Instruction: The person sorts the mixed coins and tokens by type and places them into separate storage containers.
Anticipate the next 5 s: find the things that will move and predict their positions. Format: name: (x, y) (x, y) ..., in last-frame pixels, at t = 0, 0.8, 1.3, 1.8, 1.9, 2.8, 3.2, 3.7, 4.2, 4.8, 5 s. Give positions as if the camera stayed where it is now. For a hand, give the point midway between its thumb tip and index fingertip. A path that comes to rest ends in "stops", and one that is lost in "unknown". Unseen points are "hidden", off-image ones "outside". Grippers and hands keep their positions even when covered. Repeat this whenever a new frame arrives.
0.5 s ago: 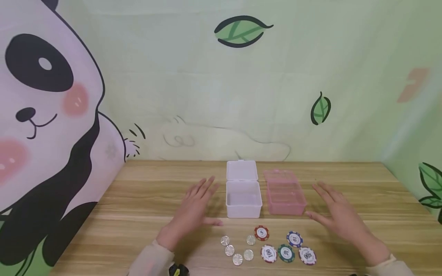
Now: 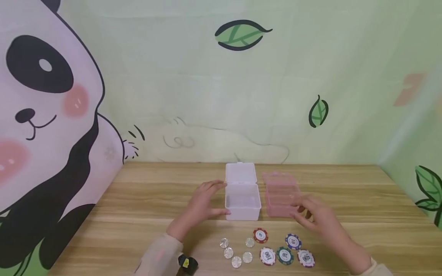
silver coin: (249, 242) (249, 242) (249, 242) (248, 243) (248, 243) (247, 241) (247, 241) (246, 240) (244, 227) (239, 203) (237, 201)
right hand: (282, 203) (251, 229) (245, 233) (243, 235) (243, 235) (242, 233) (242, 231) (241, 231) (240, 218) (236, 198) (234, 195)

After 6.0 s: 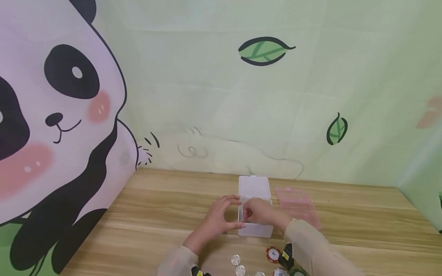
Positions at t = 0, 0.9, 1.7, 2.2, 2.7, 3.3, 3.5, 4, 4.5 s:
right hand: (242, 213) (243, 211) (251, 216) (255, 241) (254, 261) (254, 269) stops

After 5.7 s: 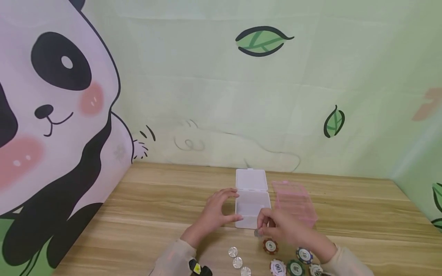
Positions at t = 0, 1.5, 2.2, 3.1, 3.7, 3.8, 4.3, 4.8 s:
silver coin: (258, 233) (244, 207) (243, 211) hidden hidden hidden hidden hidden
right hand: (254, 223) (241, 199) (239, 204) (241, 203) (243, 200) (244, 199) (247, 209) (247, 229)

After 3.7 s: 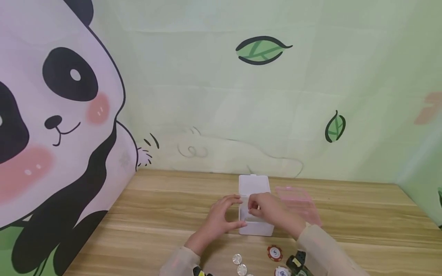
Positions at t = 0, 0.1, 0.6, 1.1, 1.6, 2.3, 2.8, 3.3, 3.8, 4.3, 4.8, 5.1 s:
silver coin: outside outside outside outside outside outside outside outside outside outside outside (250, 267)
right hand: (246, 205) (247, 205) (250, 215) (250, 234) (249, 257) (245, 268) (246, 266) (247, 265) (246, 266) (245, 267) (245, 265) (247, 255)

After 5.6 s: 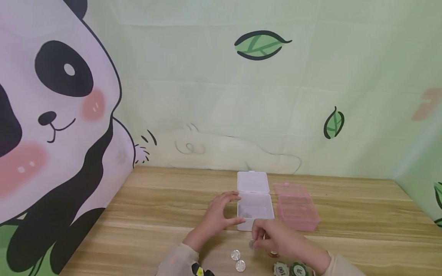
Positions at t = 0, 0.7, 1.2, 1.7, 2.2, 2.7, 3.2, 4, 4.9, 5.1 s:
silver coin: (252, 244) (250, 221) (249, 211) (246, 209) (246, 212) (247, 215) (247, 215) hidden hidden hidden
right hand: (248, 235) (248, 212) (247, 203) (244, 202) (244, 205) (245, 207) (246, 207) (246, 205) (245, 208) (244, 214)

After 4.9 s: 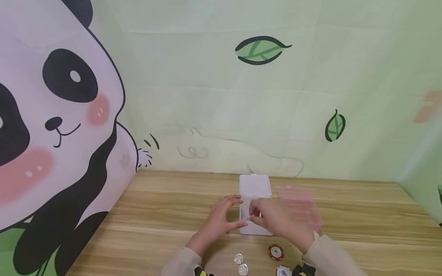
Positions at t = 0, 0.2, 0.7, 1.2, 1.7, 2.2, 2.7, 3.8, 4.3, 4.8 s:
right hand: (247, 211) (246, 216) (245, 227) (243, 240) (241, 251) (241, 258) (240, 260) stops

